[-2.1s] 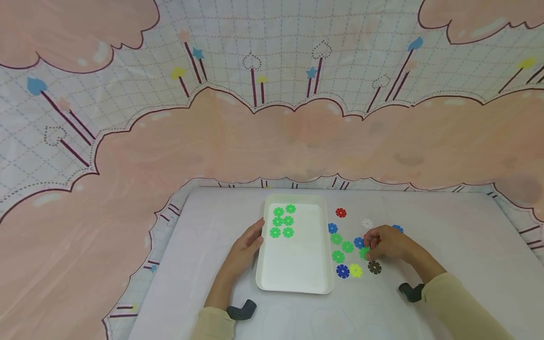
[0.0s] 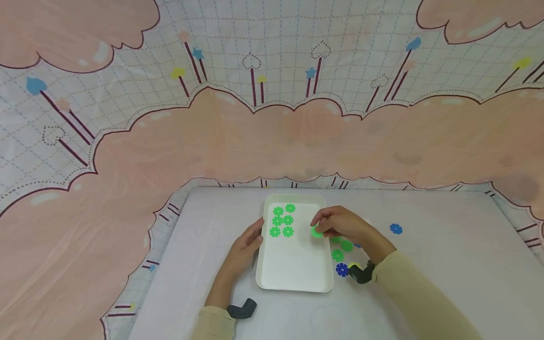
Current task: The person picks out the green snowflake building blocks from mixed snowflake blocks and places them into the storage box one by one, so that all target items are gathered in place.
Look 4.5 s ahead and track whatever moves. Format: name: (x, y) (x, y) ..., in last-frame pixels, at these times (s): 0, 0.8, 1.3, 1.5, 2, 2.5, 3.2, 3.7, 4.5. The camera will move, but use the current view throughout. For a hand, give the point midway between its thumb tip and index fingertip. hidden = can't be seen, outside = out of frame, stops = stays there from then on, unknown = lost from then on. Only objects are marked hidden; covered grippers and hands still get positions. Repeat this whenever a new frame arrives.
green snowflake block: (317, 231) (289, 230) (277, 238) (276, 241) stops
right hand: (309, 227) (282, 228) (273, 236) (273, 237) (273, 238) (273, 241) (273, 242) (273, 241) (301, 219)

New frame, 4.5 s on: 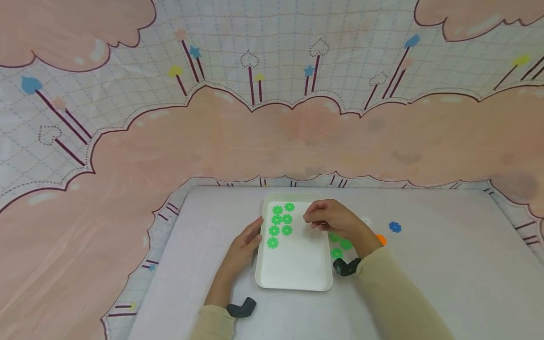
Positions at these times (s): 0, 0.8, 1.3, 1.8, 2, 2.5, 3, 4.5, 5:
green snowflake block: (346, 244) (346, 244) (346, 244) (346, 244) (345, 243) (345, 242) (345, 242) (345, 239) (341, 228)
right hand: (299, 218) (337, 221) (338, 231) (336, 239) (337, 241) (337, 242) (338, 242) (338, 234) (333, 223)

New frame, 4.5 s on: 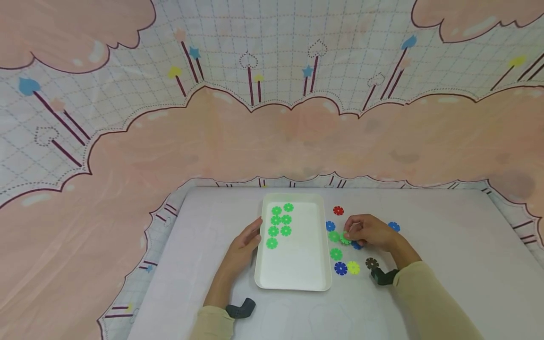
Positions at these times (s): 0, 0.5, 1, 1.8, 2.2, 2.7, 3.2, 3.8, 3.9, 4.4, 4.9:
green snowflake block: (344, 239) (340, 228) (323, 217) (301, 221) (291, 230) (285, 241) stops
right hand: (337, 234) (332, 223) (317, 215) (294, 218) (287, 229) (282, 239) stops

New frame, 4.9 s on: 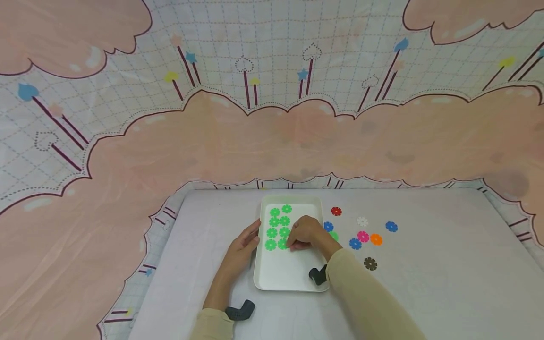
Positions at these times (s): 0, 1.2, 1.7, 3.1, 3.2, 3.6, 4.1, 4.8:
right hand: (284, 242) (310, 219) (323, 226) (327, 236) (327, 236) (328, 234) (328, 233) (330, 226)

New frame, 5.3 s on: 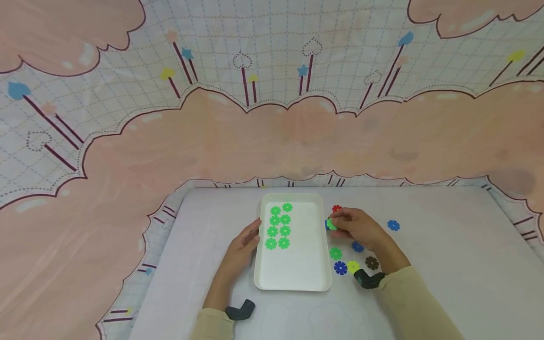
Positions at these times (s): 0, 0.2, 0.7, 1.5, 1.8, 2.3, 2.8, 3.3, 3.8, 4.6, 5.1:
green snowflake block: (332, 224) (323, 223) (302, 230) (280, 247) (278, 250) (275, 256) (273, 257) stops
right hand: (324, 219) (316, 221) (294, 227) (274, 245) (272, 247) (272, 253) (271, 253) (269, 254) (268, 253) (277, 243) (298, 232)

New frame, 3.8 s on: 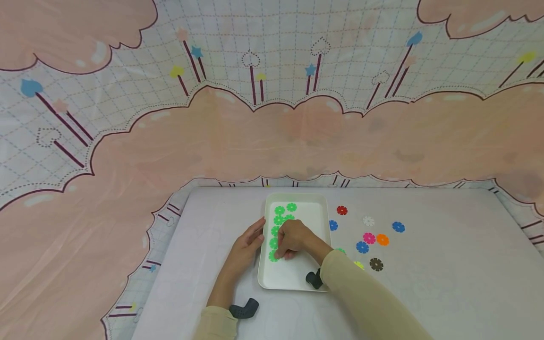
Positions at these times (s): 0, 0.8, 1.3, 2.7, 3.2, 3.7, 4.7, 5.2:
right hand: (273, 253) (282, 242) (303, 232) (333, 244) (333, 249) (334, 250) stops

